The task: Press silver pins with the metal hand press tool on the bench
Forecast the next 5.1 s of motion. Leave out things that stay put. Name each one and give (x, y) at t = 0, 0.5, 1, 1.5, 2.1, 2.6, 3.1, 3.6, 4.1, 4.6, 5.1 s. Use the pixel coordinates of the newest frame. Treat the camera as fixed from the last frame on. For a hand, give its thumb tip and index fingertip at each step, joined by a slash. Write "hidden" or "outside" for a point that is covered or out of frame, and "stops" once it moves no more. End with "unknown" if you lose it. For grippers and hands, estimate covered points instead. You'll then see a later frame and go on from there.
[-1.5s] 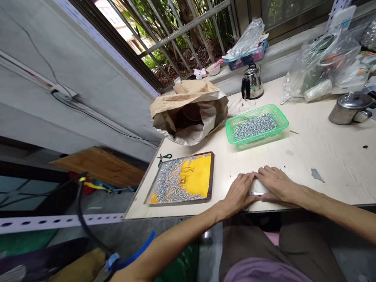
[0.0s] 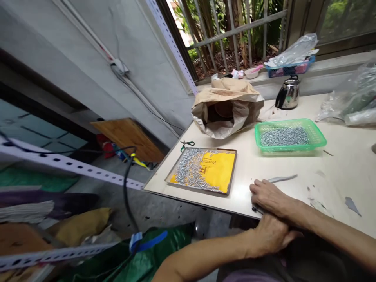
metal hand press tool: (271, 190) (271, 194) (269, 193) (268, 194) (269, 197) (269, 198) (268, 200) (267, 201) (285, 198) (283, 190) (273, 186)
silver pin: hidden hidden hidden (254, 192) (259, 197) (258, 204) (259, 207) (256, 210) hidden hidden hidden
left hand: (300, 235)/(296, 210) (248, 173)/(250, 175) (209, 155)/(211, 157) (253, 191)/(253, 193) (259, 196)/(257, 199) (261, 202)/(253, 208) (262, 206)/(253, 210) (260, 206)/(250, 213) (282, 211)/(284, 188) (281, 195)/(282, 188) (301, 227)/(296, 215)
right hand: (256, 198)/(259, 204) (275, 133)/(271, 132) (288, 181)/(280, 177) (284, 199)/(283, 207) (286, 203)/(283, 209) (287, 205)/(284, 210) (282, 210)/(277, 186) (283, 209)/(281, 188) (291, 213)/(285, 192) (290, 197)/(289, 189) (260, 188)/(257, 194)

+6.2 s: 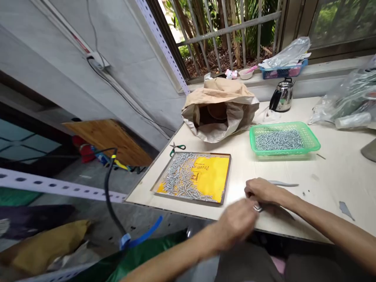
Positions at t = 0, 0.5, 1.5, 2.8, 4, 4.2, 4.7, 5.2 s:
metal hand press tool: (270, 193) (269, 194) (265, 201) (265, 207) (263, 208) (264, 209) (266, 208) (278, 205)
left hand: (247, 209)/(251, 209) (268, 229)/(279, 225) (240, 190)/(241, 194) (258, 217)/(250, 217) (261, 220)/(253, 222) (261, 220)/(252, 223) (255, 216)/(250, 223) (280, 219)/(279, 198)
right hand: (249, 198)/(250, 201) (238, 197)/(237, 199) (282, 212)/(280, 215) (286, 211)/(284, 218) (283, 224)/(273, 183) (284, 221)/(275, 189) (284, 214)/(281, 199) (289, 219)/(283, 199)

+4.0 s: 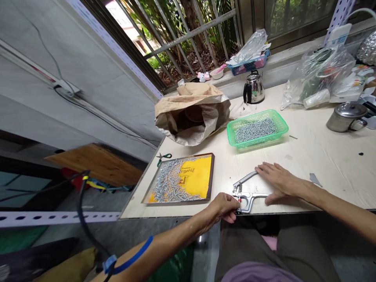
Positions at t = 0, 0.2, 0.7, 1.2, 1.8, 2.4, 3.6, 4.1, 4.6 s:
metal hand press tool: (249, 194) (249, 194) (250, 193) (261, 188) (256, 188) (254, 185) (252, 178) (252, 178) hidden
left hand: (245, 205)/(238, 208) (245, 204)/(237, 209) (239, 202)/(235, 209) (262, 200)/(260, 181) (265, 200)/(265, 187) (281, 218)/(276, 195) (187, 170)/(180, 166) (188, 176)/(190, 174) (197, 169)/(197, 173)
right hand: (266, 203)/(253, 169) (266, 200)/(255, 174) (265, 195)/(261, 182) (270, 198)/(263, 182) (268, 190)/(262, 176) (240, 200)/(243, 203) unknown

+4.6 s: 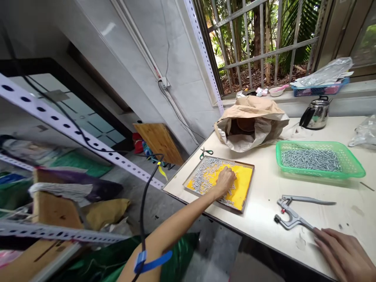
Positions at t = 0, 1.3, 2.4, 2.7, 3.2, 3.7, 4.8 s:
metal hand press tool: hidden (298, 224) (290, 225) (291, 224) (304, 223) (307, 223) (291, 216)
silver pin: hidden (278, 222) (277, 231) (277, 231) hidden hidden hidden
left hand: (235, 176)/(233, 179) (281, 220)/(273, 219) (281, 233)/(276, 234) (283, 233)/(276, 233) (307, 240)/(307, 215) (312, 227)/(304, 223) unknown

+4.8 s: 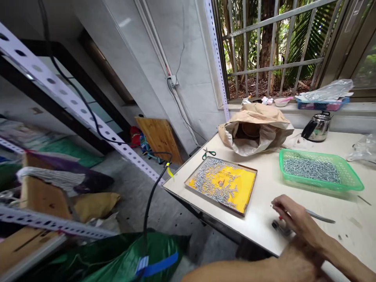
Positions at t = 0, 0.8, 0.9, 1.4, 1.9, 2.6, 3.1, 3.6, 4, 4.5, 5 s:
metal hand press tool: (295, 222) (293, 222) (293, 223) (294, 227) (296, 230) (290, 237) (288, 236) (289, 237) (291, 238) (306, 239) (307, 231)
silver pin: hidden hidden hidden (278, 225) (277, 228) (277, 245) (277, 245) (277, 245) (278, 246) hidden hidden
right hand: (278, 204)/(274, 207) (310, 240)/(302, 236) (312, 239)/(307, 240) (325, 243)/(314, 249) (322, 243)/(315, 251) (318, 250)/(310, 251) (301, 208)/(295, 211) (300, 240)/(294, 208) (308, 253)/(301, 217) (314, 260)/(309, 229) (317, 237)/(314, 234)

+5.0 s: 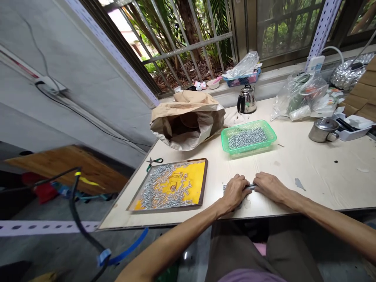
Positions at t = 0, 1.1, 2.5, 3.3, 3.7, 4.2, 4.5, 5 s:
metal hand press tool: (250, 186) (234, 186) (240, 195) (240, 196) (239, 198) (241, 199) (240, 198) (249, 193)
left hand: (251, 190)/(249, 187) (244, 218)/(245, 212) (232, 199)/(230, 202) (235, 206)/(230, 209) (235, 208)/(229, 212) (236, 208)/(229, 213) (232, 205)/(227, 212) (246, 202)/(248, 184)
right hand: (257, 187)/(255, 185) (227, 196)/(229, 201) (254, 194)/(250, 201) (253, 197)/(248, 201) (248, 202)/(245, 195) (252, 201)/(242, 176) (252, 201)/(246, 182) (256, 204)/(249, 183)

